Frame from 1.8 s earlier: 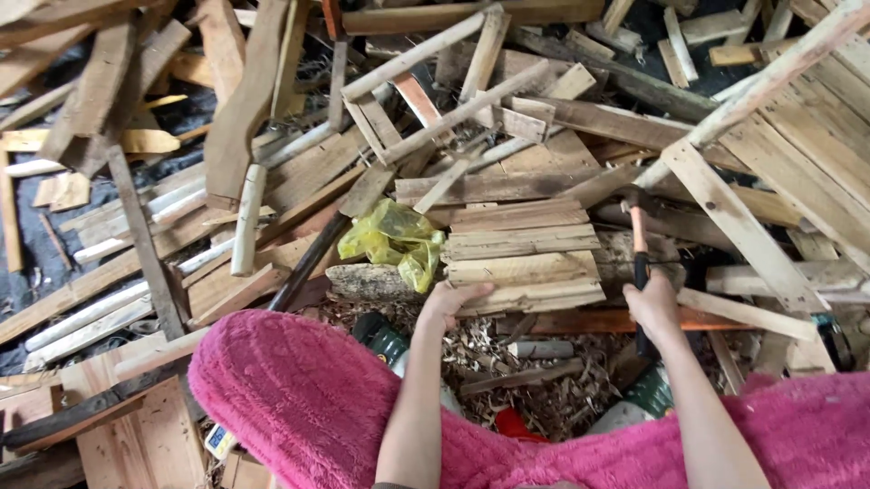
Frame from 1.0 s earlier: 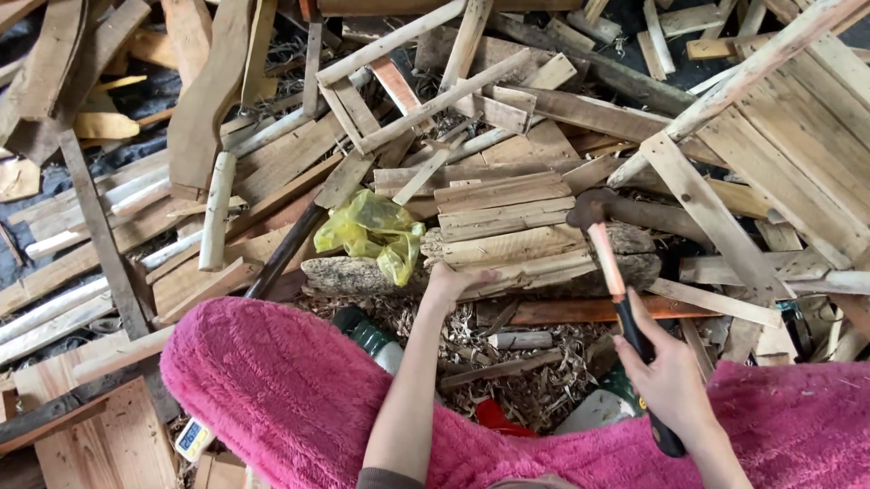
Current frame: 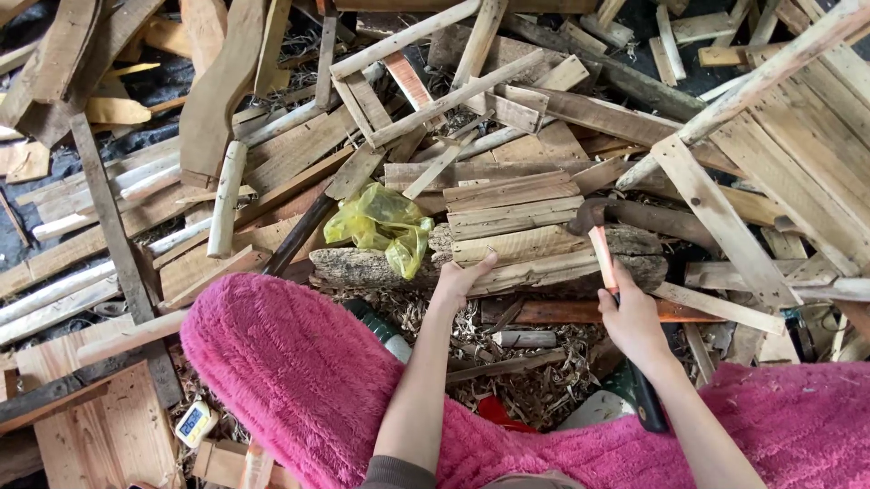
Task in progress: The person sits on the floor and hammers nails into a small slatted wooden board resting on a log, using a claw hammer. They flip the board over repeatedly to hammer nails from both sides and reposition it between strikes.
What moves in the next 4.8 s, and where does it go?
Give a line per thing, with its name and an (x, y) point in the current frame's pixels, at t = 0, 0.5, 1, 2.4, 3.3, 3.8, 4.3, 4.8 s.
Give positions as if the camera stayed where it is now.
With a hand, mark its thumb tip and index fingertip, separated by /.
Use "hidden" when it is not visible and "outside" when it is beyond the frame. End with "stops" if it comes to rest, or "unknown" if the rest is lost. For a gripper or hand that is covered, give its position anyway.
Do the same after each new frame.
claw hammer with orange and black handle: (614, 296) (607, 293) (608, 287) (620, 273) (655, 274) (628, 266) (643, 265) (655, 268)
right hand: (605, 293)/(612, 261) (596, 290)/(597, 255) (596, 289)/(597, 242) (615, 282)/(609, 226) (643, 285)/(640, 231) (617, 274)/(616, 233) (630, 266)/(625, 220) (639, 271)/(636, 220)

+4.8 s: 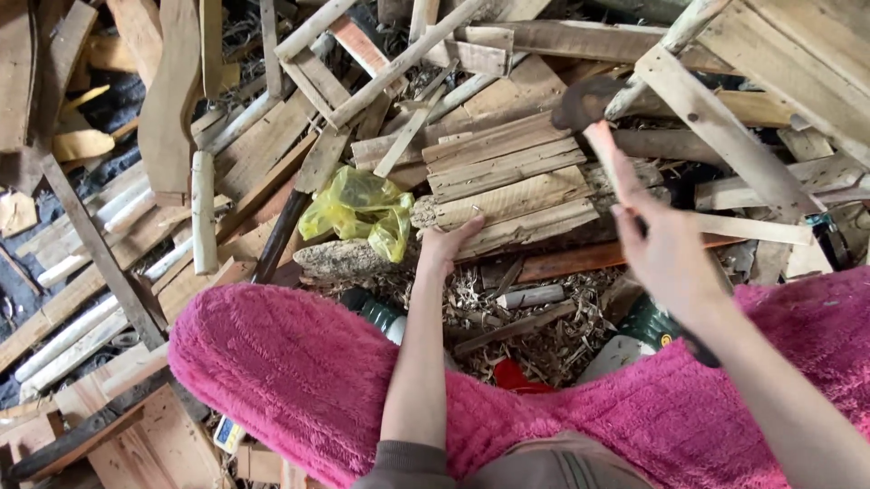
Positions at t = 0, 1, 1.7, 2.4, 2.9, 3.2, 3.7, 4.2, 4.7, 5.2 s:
small slatted wooden board: (507, 185) (505, 179) (478, 157) (575, 239) (565, 240) (566, 238) (570, 243) (567, 198) (579, 164) (565, 166)
claw hammer with orange and black handle: (636, 215) (612, 216) (644, 217) hidden hidden hidden hidden hidden (635, 297) (635, 297)
left hand: (478, 220)/(467, 230) (475, 222)/(457, 221) (448, 212)/(435, 212) (473, 273)/(467, 229) (484, 266)/(459, 231) (485, 265)/(458, 227) (477, 245)/(453, 210) (359, 185)/(454, 180) (427, 189)/(494, 184) (468, 194)/(488, 184)
right hand: (620, 220)/(610, 165) (599, 221)/(599, 183) (634, 219)/(632, 182) (698, 194)/(667, 154) (681, 188)/(672, 177) (680, 186)/(673, 176) (699, 187)/(679, 167) (749, 168)/(705, 170) (751, 173)/(714, 165) (716, 182)/(690, 171)

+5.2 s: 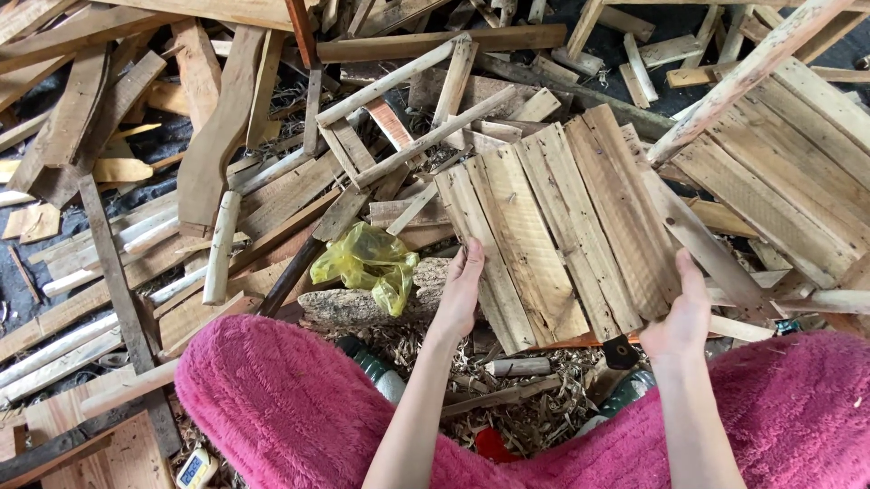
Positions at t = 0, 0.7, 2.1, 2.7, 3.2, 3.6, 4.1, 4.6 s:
small slatted wooden board: (560, 231) (556, 235) (514, 246) (530, 226) (527, 222) stops
left hand: (474, 246)/(491, 240) (454, 239)/(466, 238) (442, 228)/(445, 233) (369, 228)/(433, 217) (386, 257)/(398, 246) (372, 249)/(384, 245) (373, 247)/(384, 234) (366, 256)/(373, 235)
right hand: (688, 256)/(667, 245) (679, 268)/(658, 252) (576, 316)/(596, 251) (576, 303)/(595, 258) (559, 301)/(575, 259) (554, 313)/(561, 274) (550, 325)/(550, 293) (553, 323)/(550, 301)

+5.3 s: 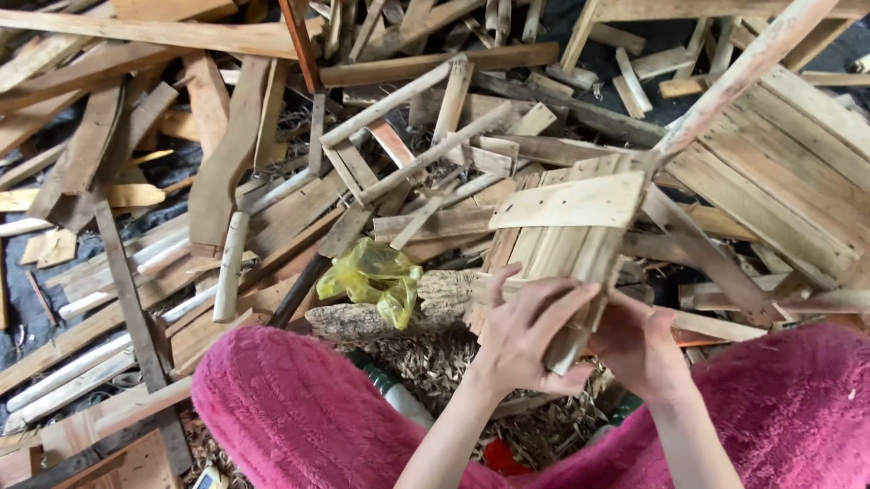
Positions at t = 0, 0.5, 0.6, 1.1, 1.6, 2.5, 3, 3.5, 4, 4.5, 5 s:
small slatted wooden board: (564, 251) (558, 256) (565, 255) (566, 240) (514, 264) (507, 258) (503, 255) (506, 261) (501, 255) (496, 250) (495, 248)
claw hammer with orange and black handle: (593, 296) (593, 296) (593, 296) (593, 296) (593, 296) (593, 296) (580, 281) (593, 293) (597, 299) (515, 326) (513, 319)
left hand: (595, 379)/(592, 289) (553, 336)/(542, 248) (486, 260)/(464, 219) (426, 249)/(465, 252) (490, 307)/(475, 294) (503, 305)/(485, 308) (490, 296)/(478, 299) (488, 304)/(476, 305) (486, 298)/(478, 303) (484, 295)/(484, 300) (484, 291)/(483, 300)
right hand: (652, 310)/(563, 284) (613, 319)/(610, 294) (617, 320)/(611, 288) (623, 308)/(613, 272) (562, 292)/(566, 287) (547, 287)/(557, 275) (579, 289)/(600, 262) (589, 297)/(610, 277) (598, 302)/(601, 296) (545, 347)/(545, 293) (542, 341)/(539, 294)

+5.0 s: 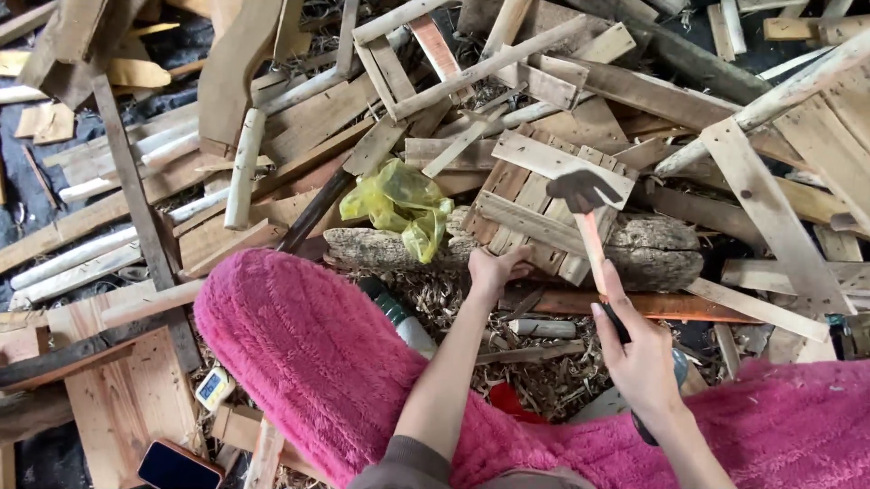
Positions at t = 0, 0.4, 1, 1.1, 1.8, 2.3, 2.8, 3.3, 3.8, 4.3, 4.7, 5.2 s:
small slatted wooden board: (549, 202) (544, 203) (548, 202) (546, 199) (544, 206) (559, 217) (567, 221) (574, 219) (573, 217) stops
claw hammer with orange and black handle: (608, 302) (587, 308) (606, 300) (590, 310) (663, 278) (683, 262) stops
left hand: (528, 248)/(524, 257) (519, 251)/(521, 260) (523, 249)/(514, 259) (519, 249)/(512, 261) (523, 251)/(506, 263) (551, 272)/(538, 281) (541, 306)/(524, 307) (502, 242)/(494, 259) (511, 239)/(503, 261) (512, 237)/(511, 256) (515, 246)/(505, 256) (498, 237)/(485, 246)
right hand: (595, 315)/(604, 265) (583, 318)/(586, 272) (593, 314)/(600, 276) (584, 319)/(586, 284) (644, 277)/(653, 251) (568, 268)/(569, 234) (570, 271)/(565, 247) (541, 284)/(577, 238) (572, 275)/(557, 237) stops

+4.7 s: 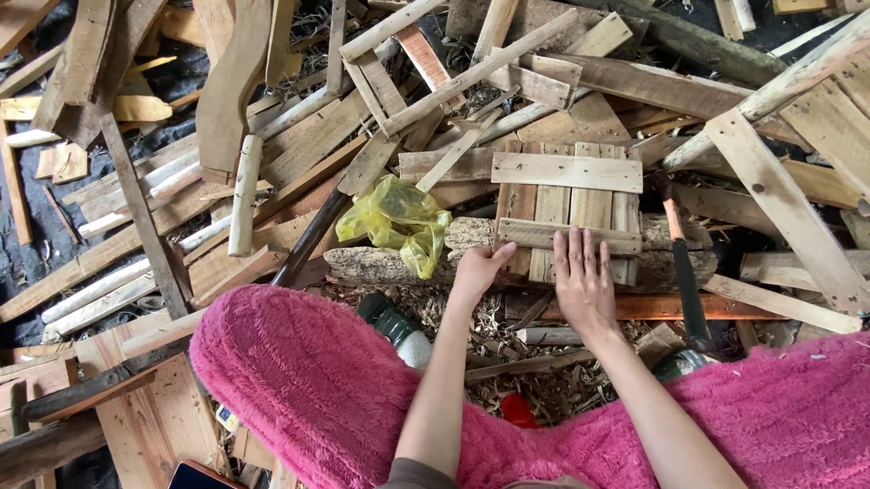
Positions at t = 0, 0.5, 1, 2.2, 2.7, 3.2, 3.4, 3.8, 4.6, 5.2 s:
small slatted wooden board: (567, 212) (565, 213) (567, 213) (644, 169) (571, 206) (576, 205) (578, 206) (576, 208) (583, 208) (590, 209)
left hand: (513, 247)/(505, 257) (494, 239)/(483, 248) (393, 237)/(391, 238) (453, 223)/(453, 218) (444, 225)/(449, 220) (471, 231)/(473, 225) (513, 235)/(504, 237) (547, 254)/(522, 256) (552, 254)/(534, 266) (392, 223)/(406, 197)
right hand: (572, 273)/(554, 233) (573, 276)/(557, 234) (559, 281)/(558, 234) (683, 247)/(681, 189) (591, 253)/(570, 221) (599, 255)/(578, 226) (606, 260)/(588, 233) (618, 286)/(593, 231) (619, 280)/(605, 232) (617, 285)/(608, 235)

